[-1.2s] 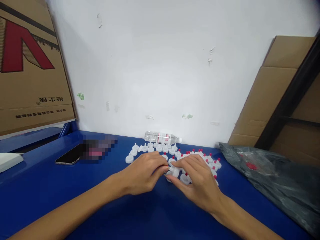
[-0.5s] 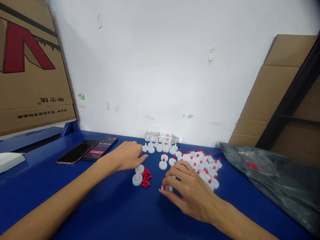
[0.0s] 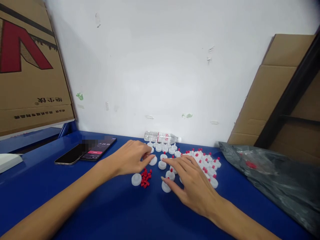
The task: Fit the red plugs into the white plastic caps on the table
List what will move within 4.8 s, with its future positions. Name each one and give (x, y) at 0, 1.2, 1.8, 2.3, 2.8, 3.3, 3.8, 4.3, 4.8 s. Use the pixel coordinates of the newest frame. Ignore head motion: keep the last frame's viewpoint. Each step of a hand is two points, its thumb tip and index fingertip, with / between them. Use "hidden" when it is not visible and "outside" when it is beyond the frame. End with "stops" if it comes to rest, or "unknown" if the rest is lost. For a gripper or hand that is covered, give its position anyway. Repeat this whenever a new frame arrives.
white plastic cap: (153, 160) (169, 172) (169, 173) (170, 166) (171, 164) (172, 164) (171, 167) (169, 168) (169, 171)
small red plug: hidden hidden hidden (162, 161) (162, 161) (163, 162) (164, 163) (165, 166) (165, 170)
left hand: (153, 157)/(143, 162) (134, 160)/(134, 162) (146, 161)/(148, 162) (162, 162)/(166, 164) (163, 163)/(163, 164) (164, 163)/(168, 163) (163, 163)/(162, 175) (165, 164)/(161, 176) (150, 163)/(132, 164)
right hand: (166, 179)/(162, 162) (170, 176)/(163, 166) (170, 177)/(166, 168) (171, 172)/(169, 160) (172, 170)/(170, 158) (172, 170)/(170, 158) (172, 174)/(169, 160) (172, 172)/(167, 159) (169, 174)/(165, 165)

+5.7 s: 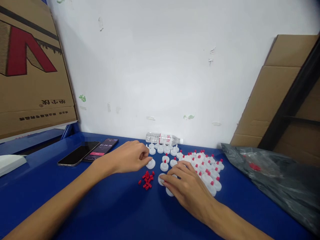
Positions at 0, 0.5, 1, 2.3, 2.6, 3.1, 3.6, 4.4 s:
white plastic cap: (150, 163) (171, 172) (175, 171) (173, 175) (173, 175) (173, 175) (174, 168) (174, 173)
left hand: (151, 159)/(139, 163) (166, 167)/(164, 168) (153, 172)/(156, 175) (150, 172)/(153, 176) (148, 171)/(150, 175) (144, 168)/(147, 171) (162, 165)/(168, 165) (165, 171)/(163, 179)
right hand: (167, 180)/(160, 179) (167, 176)/(165, 161) (172, 173)/(168, 164) (170, 176)/(166, 168) (171, 177)/(166, 168) (171, 175)/(166, 166) (173, 171)/(171, 164) (175, 176)/(173, 166)

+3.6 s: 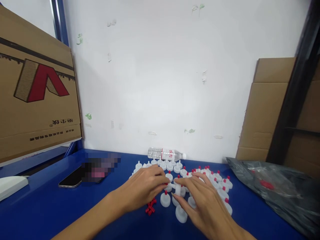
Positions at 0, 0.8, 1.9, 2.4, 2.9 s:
white plastic cap: (178, 189) (178, 196) (196, 187) (191, 205) (192, 208)
small red plug: (167, 184) (169, 191) (189, 181) (188, 194) hidden
left hand: (166, 186)/(171, 186) (169, 193)/(167, 203) (141, 162)/(135, 170) (139, 166)/(131, 175) (139, 169)/(131, 178)
right hand: (177, 192)/(175, 184) (180, 199)/(176, 187) (188, 186)/(191, 189) (188, 199)/(191, 202) (190, 208)/(191, 210)

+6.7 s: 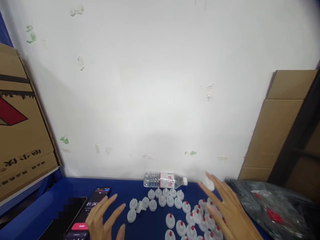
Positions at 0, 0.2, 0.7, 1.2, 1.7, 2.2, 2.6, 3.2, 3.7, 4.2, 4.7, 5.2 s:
white plastic cap: (209, 183) (223, 179) (229, 179) (230, 180) (229, 180) (228, 181) (226, 183) (227, 187) (228, 191) (227, 193) (225, 196) (212, 201)
left hand: (121, 217)/(123, 198) (126, 210)/(124, 188) (132, 215)/(127, 188) (131, 213)/(128, 188) (130, 212)/(127, 188) (127, 213)/(129, 196) outside outside outside outside outside unknown
right hand: (209, 205)/(201, 184) (221, 199)/(217, 178) (227, 197)/(224, 177) (225, 197)/(225, 177) (222, 199)/(223, 177) (220, 200)/(221, 178) (219, 203)/(218, 179) (223, 205)/(216, 188) (224, 206)/(217, 195) (223, 209)/(216, 198) (222, 211)/(214, 199) (215, 225)/(205, 212)

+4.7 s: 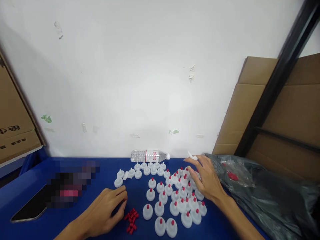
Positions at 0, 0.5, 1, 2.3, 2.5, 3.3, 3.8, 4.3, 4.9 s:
white plastic cap: (194, 157) (183, 160) (185, 167) (149, 232) (148, 235) (146, 237) outside outside (126, 198)
small red plug: hidden hidden hidden hidden hidden (137, 226) hidden hidden (126, 191)
right hand: (190, 168)/(185, 161) (182, 176)/(176, 169) (183, 180)/(179, 175) (153, 232)/(145, 219) (153, 235)/(143, 230) outside/(142, 233) outside/(140, 239) outside/(140, 238) (157, 230)/(144, 223)

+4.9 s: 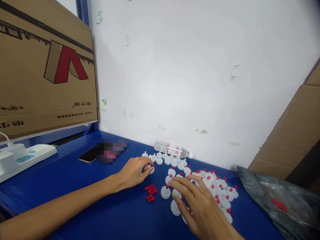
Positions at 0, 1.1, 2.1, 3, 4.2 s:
white plastic cap: hidden (165, 181) (173, 192) (175, 189) (178, 193)
left hand: (153, 168)/(152, 168) (158, 180)/(156, 180) (145, 188)/(148, 188) (161, 187)/(164, 184) (144, 156)/(142, 161)
right hand: (180, 194)/(169, 184) (175, 192)/(171, 175) (174, 195)/(167, 180) (177, 191)/(169, 176) (178, 195)/(169, 176)

